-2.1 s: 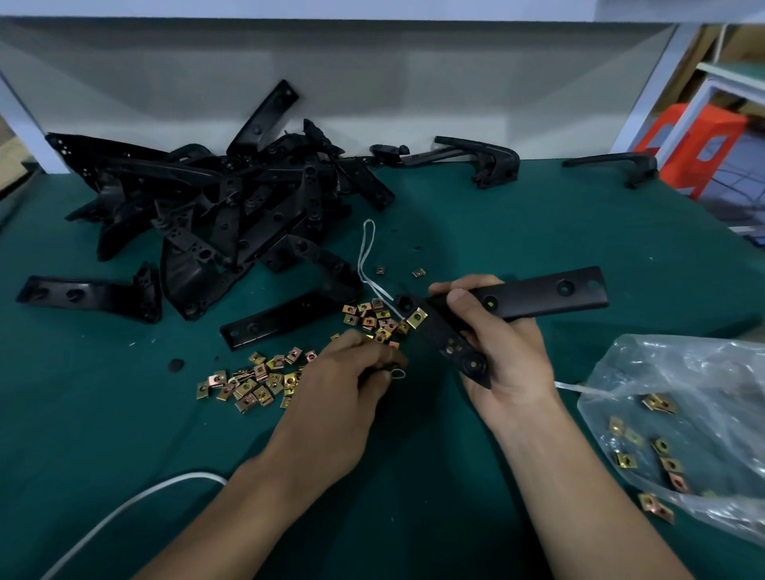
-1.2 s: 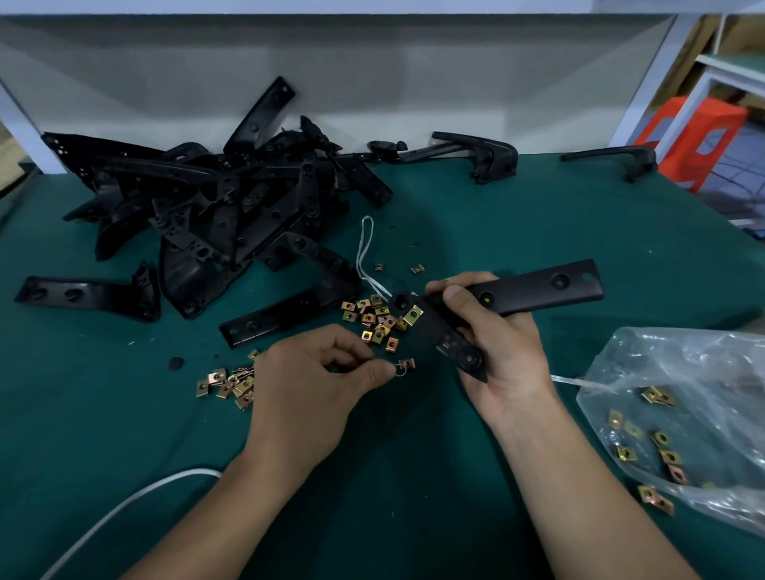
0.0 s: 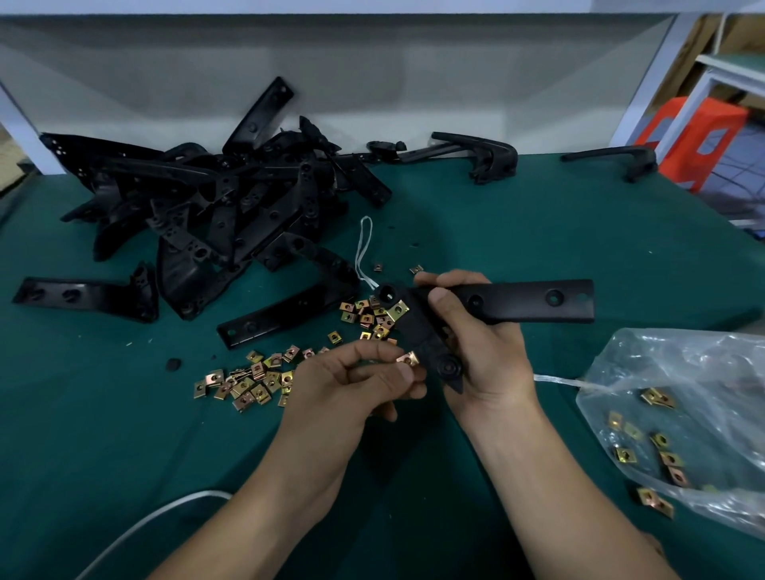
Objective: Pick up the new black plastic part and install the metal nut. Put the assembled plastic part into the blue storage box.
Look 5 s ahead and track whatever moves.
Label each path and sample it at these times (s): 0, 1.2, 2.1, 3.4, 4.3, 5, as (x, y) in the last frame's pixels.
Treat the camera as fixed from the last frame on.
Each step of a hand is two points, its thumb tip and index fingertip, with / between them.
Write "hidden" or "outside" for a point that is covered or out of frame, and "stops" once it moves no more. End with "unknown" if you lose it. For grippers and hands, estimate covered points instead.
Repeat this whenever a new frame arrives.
black plastic L-shaped bracket: (488, 303) (452, 304) (402, 255) hidden hidden hidden
black plastic L-shaped bracket: (287, 209) (287, 209) (287, 209) hidden (316, 170) (331, 53)
brass clip nut: (409, 359) (405, 362) (345, 232) hidden hidden hidden
left hand: (413, 371)/(408, 360) (404, 380)/(402, 371) (360, 235)/(363, 169) (729, 224)/outside (308, 335)/(321, 312) (306, 333)/(324, 327)
right hand: (427, 296)/(438, 286) (396, 310)/(401, 301) (429, 342)/(423, 319) outside (321, 168)/(335, 188) (379, 104)/(394, 84)

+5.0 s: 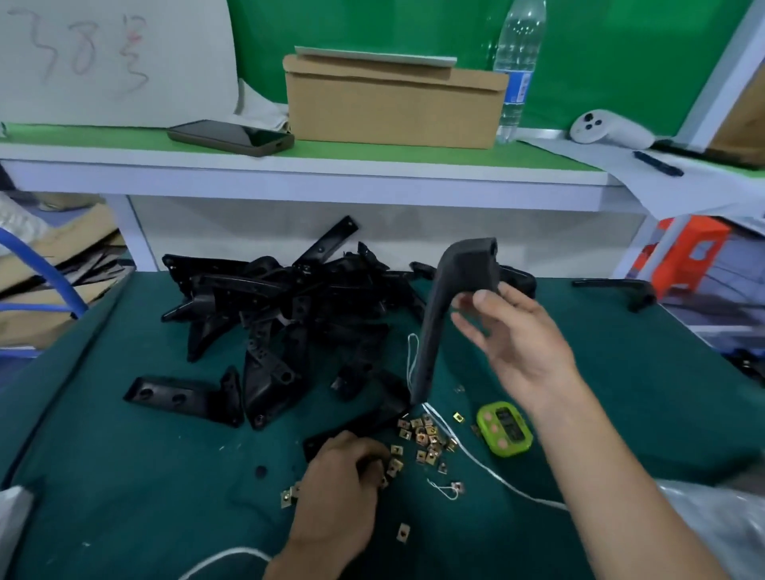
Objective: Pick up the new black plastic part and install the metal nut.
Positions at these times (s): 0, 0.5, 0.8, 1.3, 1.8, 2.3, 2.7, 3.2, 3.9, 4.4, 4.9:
black plastic L-shaped bracket: (447, 293) (485, 558) (449, 539) (435, 544) (438, 511) (424, 524) (424, 524) (418, 531) (420, 540) (464, 512) (464, 513)
brass clip nut: hidden (398, 474) (382, 488) (396, 497) (393, 484) (400, 499) (398, 499) (397, 509) (403, 505) (455, 476) (455, 476)
left hand: (378, 455)/(395, 452) (386, 481)/(392, 480) (369, 486)/(389, 482) (410, 501)/(404, 495) (380, 496)/(386, 472) (402, 510)/(403, 487) (398, 508)/(400, 486) (395, 517)/(400, 496) (412, 521)/(413, 465) (415, 539)/(417, 522) (413, 534)/(424, 526)
right hand: (464, 305)/(475, 293) (486, 524)/(480, 503) (459, 518)/(475, 488) (393, 556)/(426, 515) (405, 557)/(425, 500) (401, 571)/(411, 511) (400, 573)/(407, 506) outside/(410, 518) outside/(405, 515) (423, 542)/(458, 517) (422, 545)/(454, 517)

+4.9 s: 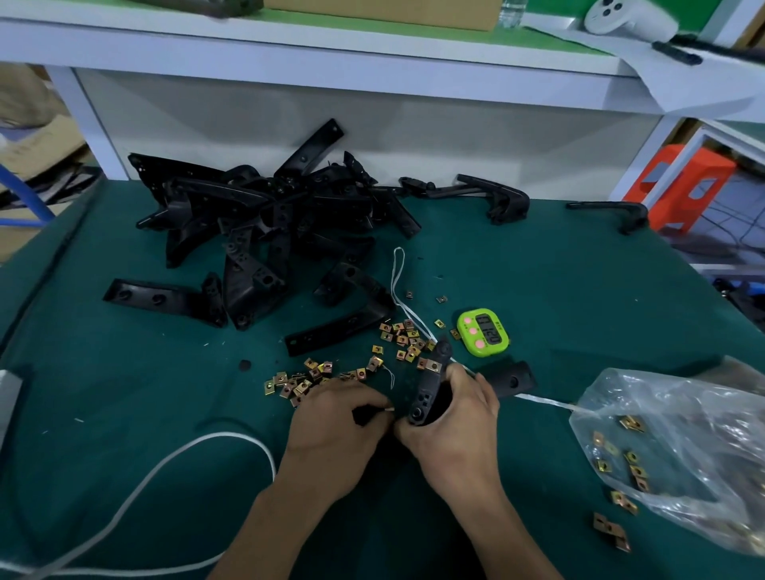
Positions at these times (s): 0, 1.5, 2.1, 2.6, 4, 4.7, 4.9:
black plastic L-shaped bracket: (434, 387) (419, 396) (415, 400) (415, 401) (391, 412) (405, 405) (407, 407)
brass clip nut: (429, 365) (415, 373) (409, 378) (409, 380) (379, 391) (398, 385) (399, 387)
brass clip nut: (390, 410) (395, 408) (391, 414) (393, 415) (379, 430) (397, 424) (398, 426)
left hand: (388, 414)/(397, 406) (390, 414)/(404, 397) (383, 419)/(395, 400) (387, 422)/(396, 398) (370, 440)/(389, 400) (397, 426)/(399, 373) (392, 426)/(405, 373)
right hand: (395, 421)/(426, 399) (382, 426)/(412, 398) (378, 432)/(404, 391) (376, 436)/(404, 394) (373, 454)/(387, 402) (370, 448)/(399, 409) (373, 449)/(401, 413)

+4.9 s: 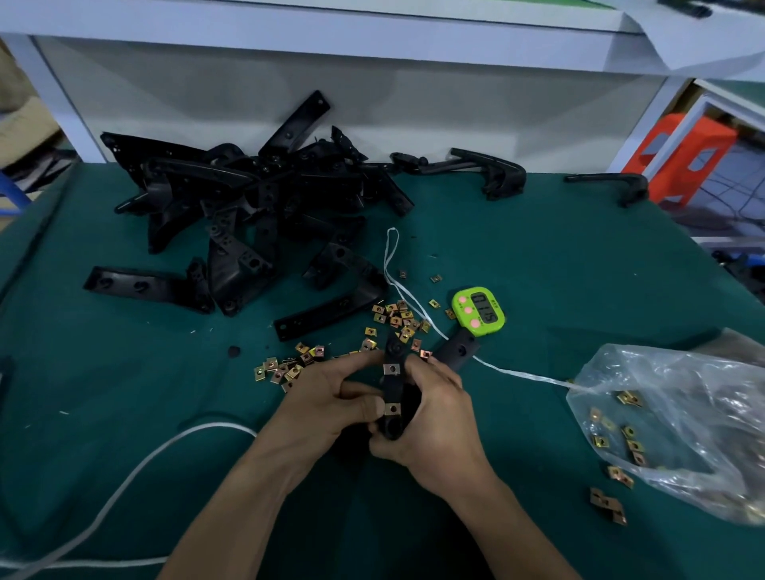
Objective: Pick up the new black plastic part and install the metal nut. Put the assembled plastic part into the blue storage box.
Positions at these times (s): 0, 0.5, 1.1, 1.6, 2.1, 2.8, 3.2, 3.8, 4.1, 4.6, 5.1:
black plastic L-shaped bracket: (400, 390) (401, 388) (446, 384) (681, 412) outside hidden hidden hidden hidden hidden hidden
black plastic L-shaped bracket: (341, 307) (341, 307) (341, 307) (341, 307) (341, 307) (341, 307) (341, 307) (375, 255) (417, 360) (420, 391) (386, 399)
brass clip nut: (392, 370) (393, 367) (443, 373) (671, 372) hidden hidden hidden hidden hidden hidden hidden
brass clip nut: hidden hidden hidden hidden hidden hidden hidden hidden hidden (356, 347) (341, 340)
left hand: (386, 409)/(397, 356) (397, 405)/(396, 358) (455, 405)/(470, 365) (670, 424)/(706, 383) outside (600, 296)/(650, 299) (322, 323)/(351, 322) (315, 354)/(331, 340) (336, 348)/(342, 337) (354, 351)/(357, 358) (341, 341)/(342, 337)
right hand: (367, 433)/(394, 396) (364, 433)/(391, 391) (437, 435)/(449, 403) (635, 463)/(669, 410) outside (651, 310)/(641, 287) (407, 268)/(399, 241) (374, 245)/(363, 222) (395, 332)/(371, 303) (390, 378)/(384, 326) (394, 419)/(389, 373)

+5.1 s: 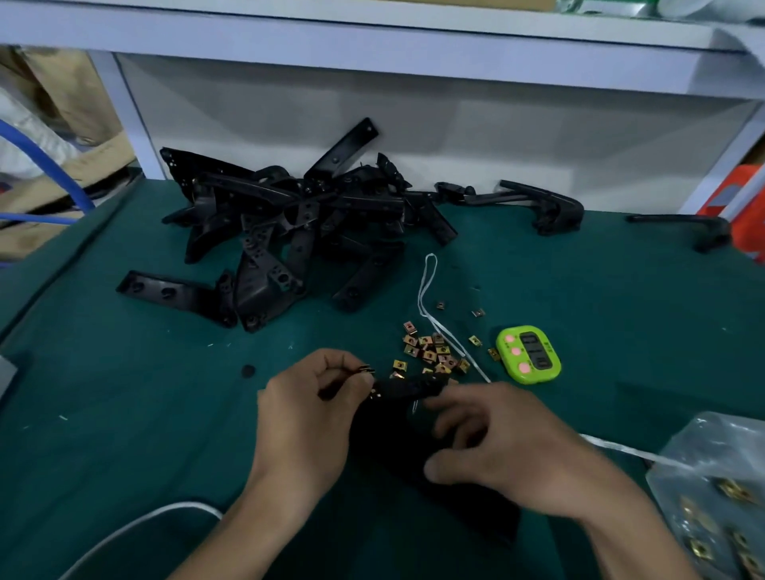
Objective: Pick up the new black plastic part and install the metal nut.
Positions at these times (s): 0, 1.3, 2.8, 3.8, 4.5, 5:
black plastic L-shaped bracket: (412, 448) (403, 478) (418, 470) (435, 410) (422, 413) (431, 414)
brass clip nut: (365, 370) (398, 404) (377, 390) (390, 393) (394, 394) (397, 405)
left hand: (365, 371)/(366, 366) (413, 434)/(402, 397) (375, 395)/(390, 377) (378, 394)/(393, 390) (397, 404)/(396, 400) (394, 398)/(402, 398)
right hand: (420, 476)/(418, 416) (403, 407)/(403, 410) (429, 468)/(434, 439) (405, 451)/(401, 431) (423, 450)/(418, 453) (438, 456)/(429, 436)

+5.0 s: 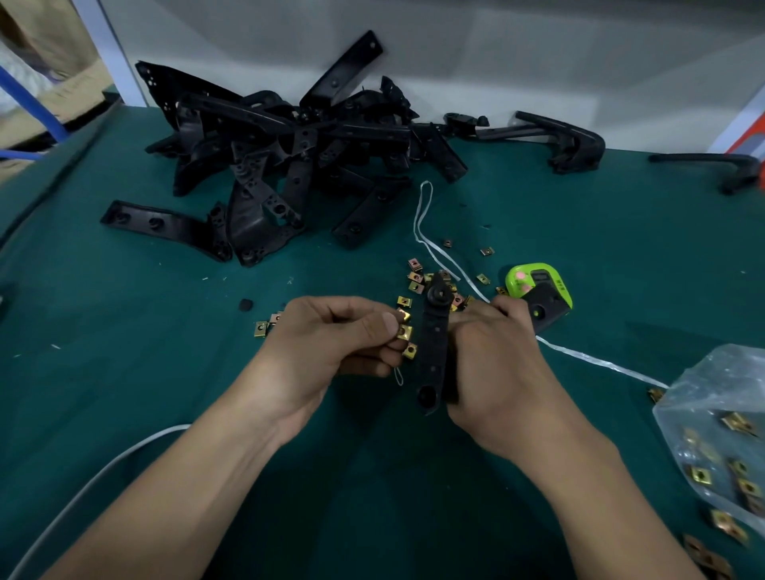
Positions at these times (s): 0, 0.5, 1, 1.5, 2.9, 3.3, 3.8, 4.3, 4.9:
black plastic L-shaped bracket: (436, 347) (428, 357) (423, 364) (413, 378) (462, 316) (456, 320) (449, 325) (443, 327) (442, 325)
brass clip nut: (404, 331) (399, 327) (406, 343) (411, 353) (478, 285) (466, 293) (459, 300) (453, 301) (453, 300)
brass clip nut: hidden hidden hidden hidden hidden (371, 313) (401, 313) (383, 316) (381, 318)
left hand: (401, 322)/(409, 325) (397, 323)/(399, 324) (407, 337)/(404, 341) (410, 348)/(414, 299) (379, 330)/(384, 333) (366, 314)/(391, 298) (395, 315)/(407, 323) (378, 331)/(409, 317) (384, 325)/(410, 312)
right hand: (442, 388)/(434, 368) (447, 393)/(437, 373) (448, 391)/(432, 381) (456, 399)/(440, 392) (443, 347)/(432, 345) (464, 360)/(455, 356) (458, 363)/(442, 360) (453, 361)/(440, 364) (448, 361)/(436, 364)

